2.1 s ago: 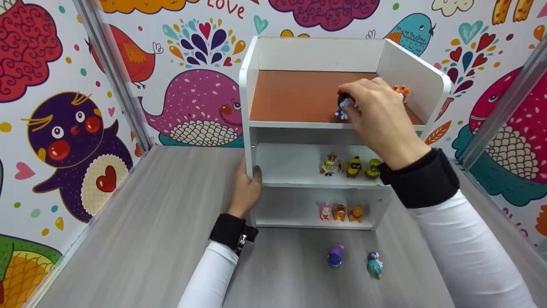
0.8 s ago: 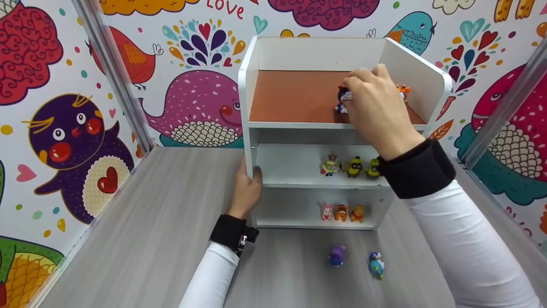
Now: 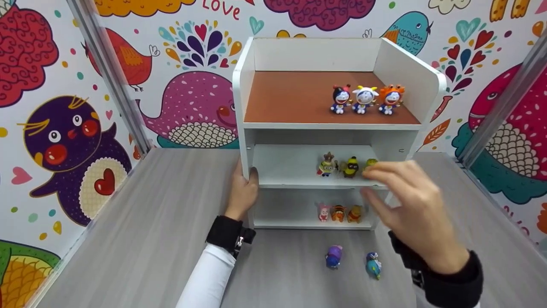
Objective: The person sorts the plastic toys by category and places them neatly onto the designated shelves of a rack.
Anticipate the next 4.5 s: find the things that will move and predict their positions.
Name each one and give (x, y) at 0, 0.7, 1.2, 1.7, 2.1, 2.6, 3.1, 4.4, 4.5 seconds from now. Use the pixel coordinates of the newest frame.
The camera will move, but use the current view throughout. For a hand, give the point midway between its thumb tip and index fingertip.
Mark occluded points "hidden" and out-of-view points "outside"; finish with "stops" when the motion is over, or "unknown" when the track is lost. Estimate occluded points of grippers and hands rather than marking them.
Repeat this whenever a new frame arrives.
purple-hooded Doraemon figurine: (333, 257) (333, 257) (331, 255) (327, 253) (319, 243) (321, 223) (324, 210) (316, 103) (315, 105)
right hand: (363, 187) (322, 235) (331, 260) (325, 262) (316, 252) (318, 229) (322, 213) (316, 102) (313, 102)

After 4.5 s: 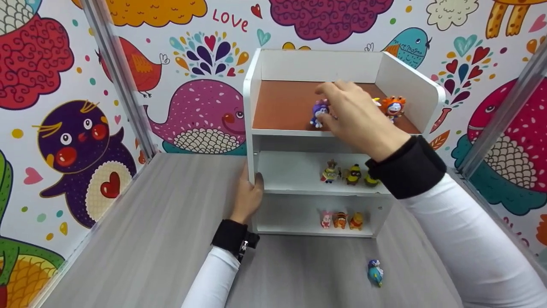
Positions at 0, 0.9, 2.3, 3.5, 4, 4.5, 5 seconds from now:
teal-hooded Doraemon figurine: (375, 273) (375, 273) (375, 273) (373, 266) (363, 258) (357, 253) (343, 215)
right hand: (319, 111) (316, 105) (380, 189) (369, 275) (354, 266) (351, 261) (339, 219)

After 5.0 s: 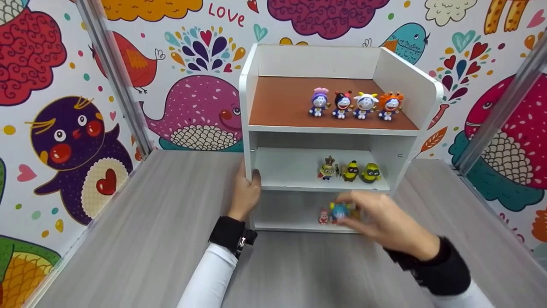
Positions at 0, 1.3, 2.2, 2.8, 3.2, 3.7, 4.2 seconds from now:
teal-hooded Doraemon figurine: (340, 212) (298, 106) (296, 103) stops
right hand: (337, 216) (294, 105) (292, 102) (293, 101) (294, 101) (294, 102) (311, 97)

